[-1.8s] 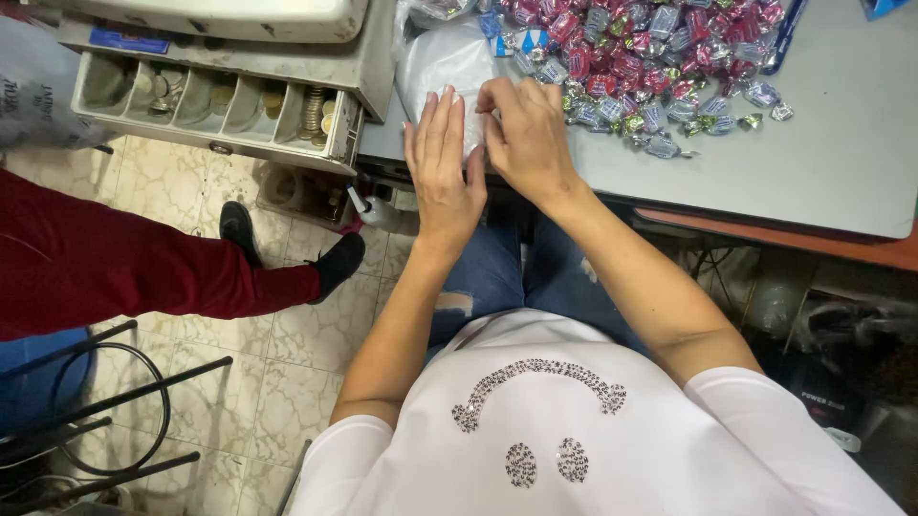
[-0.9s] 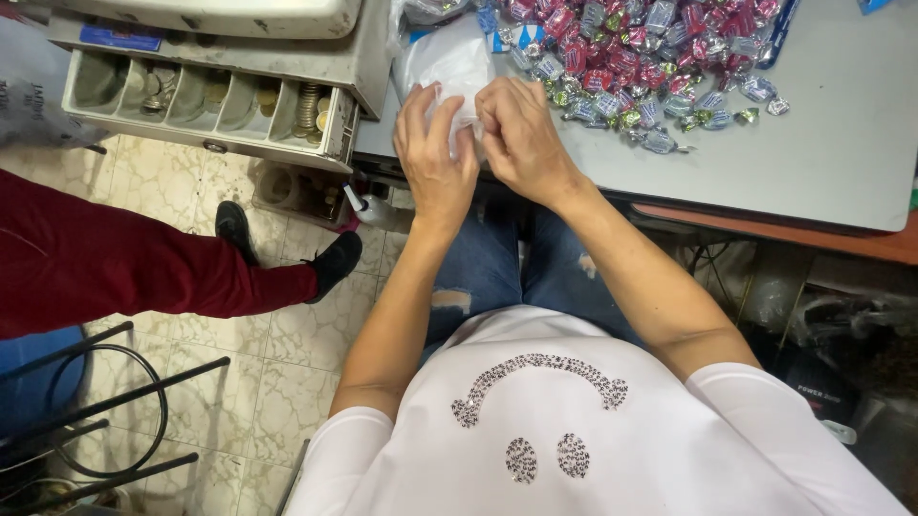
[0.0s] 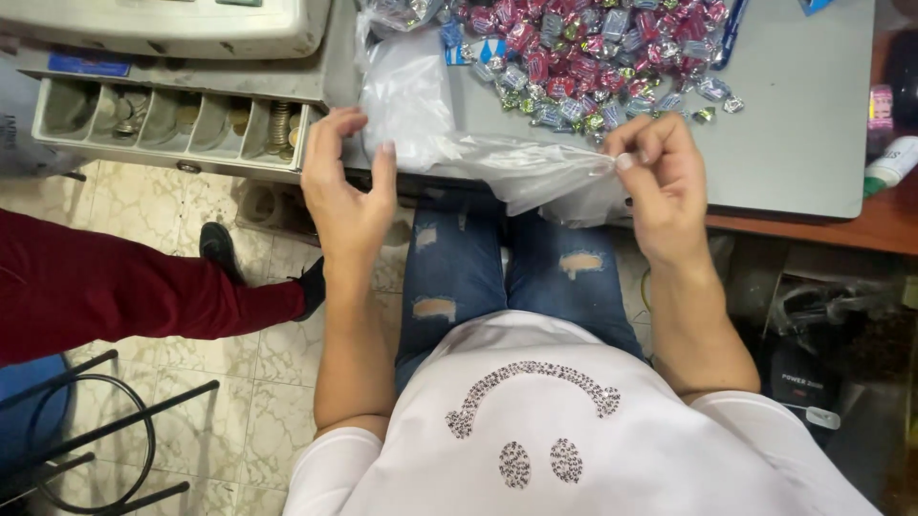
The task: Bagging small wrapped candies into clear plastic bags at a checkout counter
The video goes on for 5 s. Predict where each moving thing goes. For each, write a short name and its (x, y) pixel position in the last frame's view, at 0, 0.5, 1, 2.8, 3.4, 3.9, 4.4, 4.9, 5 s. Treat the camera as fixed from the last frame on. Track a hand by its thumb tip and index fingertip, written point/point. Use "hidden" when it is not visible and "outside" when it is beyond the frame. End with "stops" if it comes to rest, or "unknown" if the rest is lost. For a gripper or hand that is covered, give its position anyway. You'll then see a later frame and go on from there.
clear plastic bag: (542, 175) (589, 252) (558, 234) (693, 125) (648, 249) (672, 212) (650, 212) (660, 206) (669, 202)
left hand: (385, 148)/(367, 122) (549, 220)/(567, 207) (516, 170)/(520, 172) unknown
right hand: (618, 156)/(650, 163) (598, 199)/(618, 205) (592, 220)/(585, 197) (726, 183)/(755, 185) (692, 227)/(702, 216) (765, 183)/(795, 173) (604, 243)/(624, 233) (667, 210)/(680, 225) (673, 214)/(684, 223)

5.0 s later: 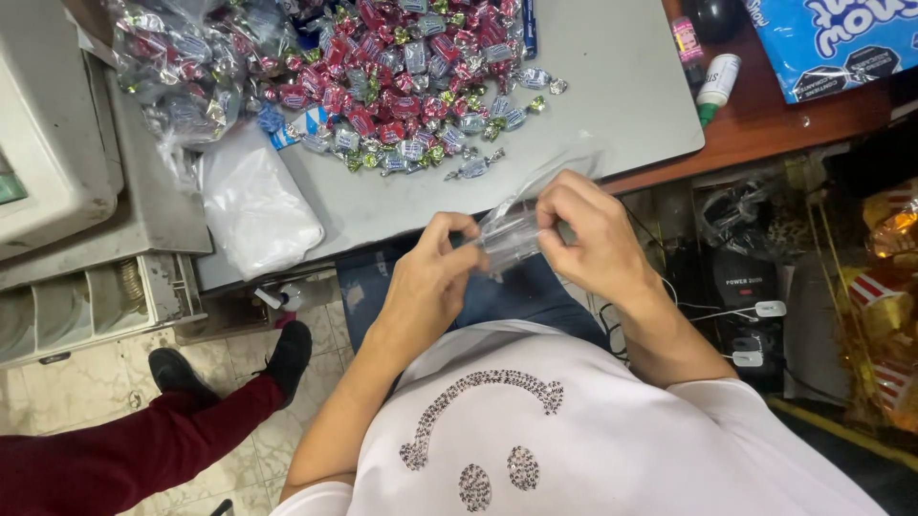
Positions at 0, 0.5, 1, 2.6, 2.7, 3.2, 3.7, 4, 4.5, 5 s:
clear plastic bag: (522, 219) (369, 140) outside outside outside (439, 8) outside outside outside outside
small white bottle with green cap: (717, 83) (709, 97) hidden outside stops
small pink bottle: (687, 40) (687, 40) (684, 25) outside stops
blue-gray wrapped candy: (535, 79) (535, 79) (535, 79) (535, 79) (535, 79) (603, 58) outside hidden hidden hidden
blue-gray wrapped candy: hidden hidden hidden (462, 87) (462, 87) (462, 87) (462, 87) (517, 120) outside hidden
left hand: (464, 260)/(475, 269) (292, 139)/(342, 136) outside outside outside outside (462, 34)/outside (416, 3)/outside (402, 2)/outside outside
right hand: (536, 222)/(545, 230) (680, 97)/(676, 84) (690, 47)/(713, 19) (629, 48)/(635, 7) (538, 130)/(531, 81) (603, 72)/(595, 69) outside (540, 130)/(522, 105) outside (556, 99)/(534, 75)

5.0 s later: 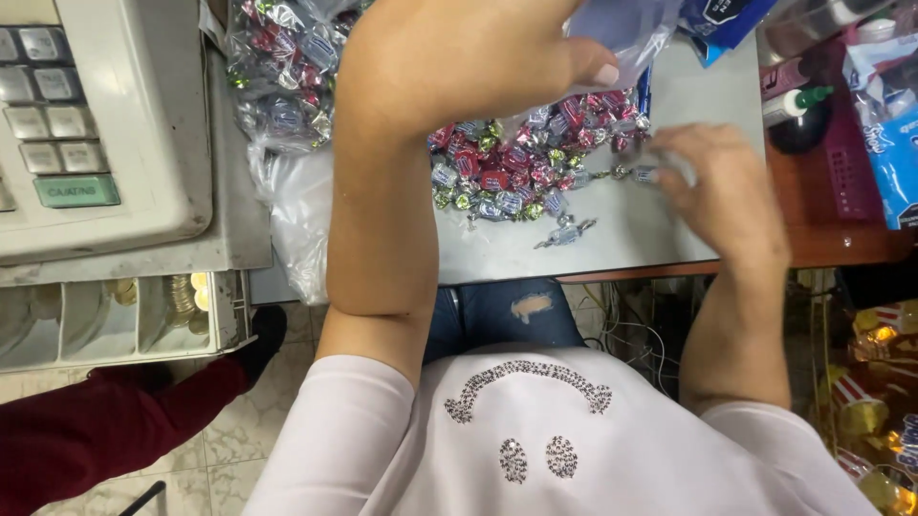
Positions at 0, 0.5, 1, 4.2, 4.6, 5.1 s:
clear plastic bag: (620, 40) (636, 43) (596, 36) (587, 50) (572, 29) (562, 4)
blue-gray wrapped candy: (644, 173) (729, 61) hidden hidden hidden hidden
bunch of red wrapped candies: hidden hidden hidden hidden (596, 85) outside
left hand: (611, 75)/(538, 47) (612, 96)/outside (611, 82)/outside (594, 2)/(550, 25) outside/(502, 8) outside
right hand: (659, 177)/(647, 149) (697, 56)/(734, 73) (632, 19)/(617, 29) (590, 119)/(619, 60) (596, 81)/(592, 71) outside

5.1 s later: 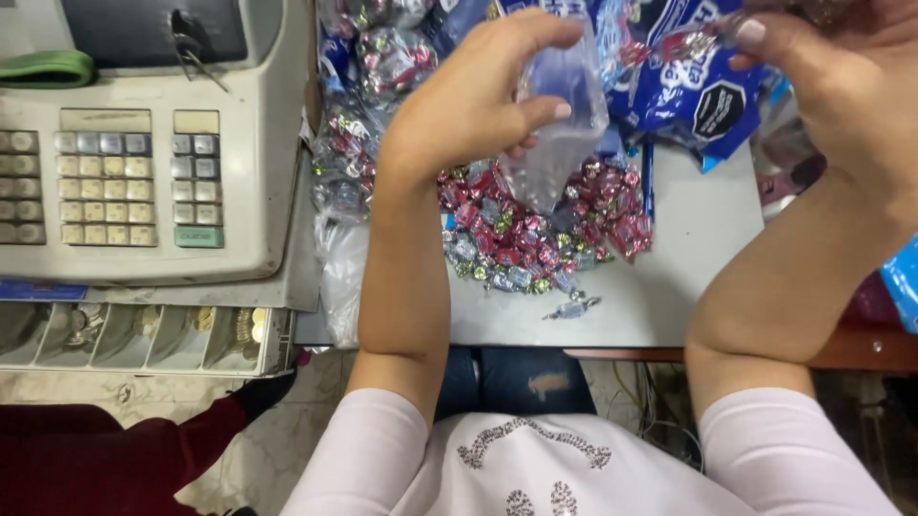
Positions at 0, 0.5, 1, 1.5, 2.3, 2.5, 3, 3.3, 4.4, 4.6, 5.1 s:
clear plastic bag: (555, 122) (548, 129) (542, 126) (542, 78) (514, 9) (520, 38) (561, 99) (556, 105) (541, 104) (539, 106) (536, 111)
bunch of red wrapped candies: (688, 43) (624, 45) (601, 52) hidden hidden hidden hidden hidden hidden hidden hidden
bunch of red and blue wrapped candies: hidden hidden hidden hidden hidden (547, 126) (618, 12) (607, 10) (614, 23) (618, 30) (607, 43)
left hand: (566, 106)/(577, 34) (569, 100)/(582, 23) (577, 88)/(586, 5) (530, 40)/outside outside (500, 14)/outside (573, 75)/(596, 38) (586, 78)/(600, 24) (558, 69)/outside (557, 74)/outside (562, 94)/(585, 18)
right hand: (730, 19)/(745, 7) (596, 49)/(589, 33) (594, 59)/(571, 47) (586, 119)/(596, 103) (518, 151)/(545, 149) (561, 123)/(550, 123) outside outside (576, 33)/outside (563, 41)/outside (547, 24)/(611, 21)

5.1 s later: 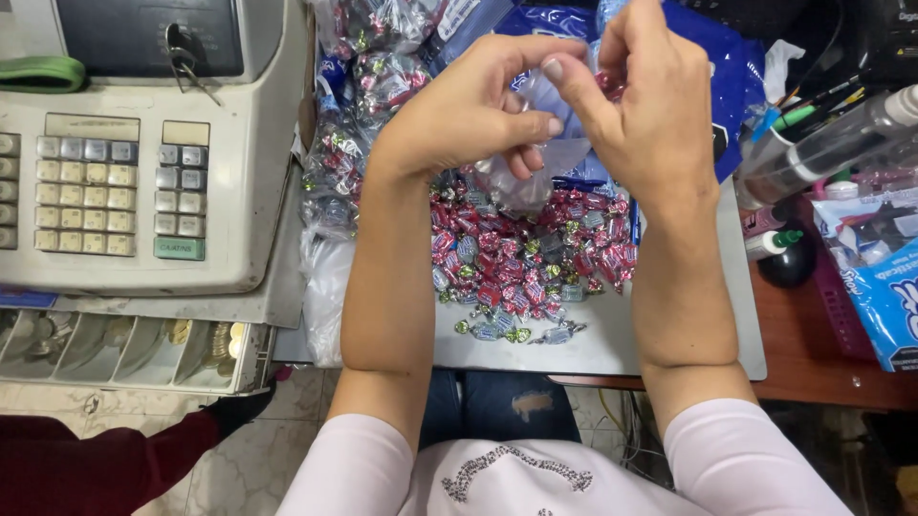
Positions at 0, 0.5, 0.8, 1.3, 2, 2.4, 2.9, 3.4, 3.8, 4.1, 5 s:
clear plastic bag: (538, 143) (543, 136) (545, 168) (535, 162) (531, 154) (515, 150) (527, 150) (541, 152) (547, 154) (541, 162) (529, 110)
bunch of red and gray wrapped candies: hidden hidden hidden hidden hidden hidden (583, 158) (609, 116) (616, 106) (576, 104) hidden
left hand: (564, 129)/(588, 58) (545, 119)/(551, 67) (542, 121)/(527, 114) (540, 120)/(560, 87) (497, 109)/(492, 162) (492, 94)/(489, 153) (500, 90)/(501, 137) (517, 98)/(530, 117) (528, 108)/(537, 129) (531, 104)/(573, 88) (488, 78)/(556, 29)
right hand: (551, 62)/(613, 63) (613, 93)/(620, 88) (537, 234)/(551, 205) (613, 145)/(601, 136) (525, 239)/(546, 199) (512, 212)/(527, 214) (581, 171)/(598, 165) (622, 135)/(637, 154) (612, 89)/(632, 136) (577, 100)/(572, 87) (492, 240)/(506, 211)

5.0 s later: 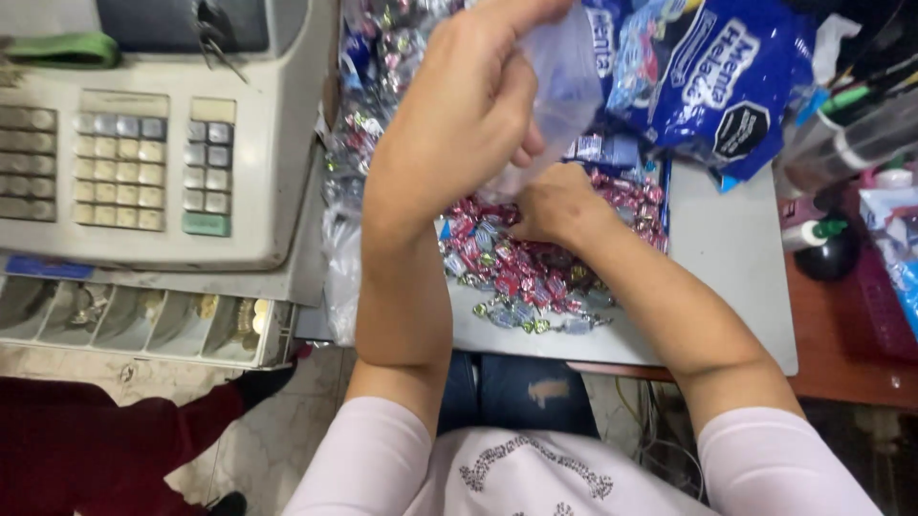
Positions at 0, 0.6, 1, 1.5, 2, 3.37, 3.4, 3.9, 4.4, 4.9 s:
clear plastic bag: (552, 97) (565, 121) (575, 125) (579, 141) (577, 140) (563, 137) (566, 139) (566, 129) (557, 125) (555, 120)
gray candy with green-gold wrapper ends: hidden hidden hidden hidden hidden hidden hidden hidden (503, 210) (540, 196)
left hand: (511, 64)/(584, 11) (507, 81)/(549, 61) (539, 83)/(593, 8) (548, 95)/(610, 56) (545, 91)/(608, 48) (538, 94)/(544, 142) (541, 95)/(554, 129) (526, 109)/(548, 146) (523, 107)/(545, 133) (517, 100)/(541, 127)
right hand: (509, 230)/(525, 201) (582, 160)/(579, 160) unknown

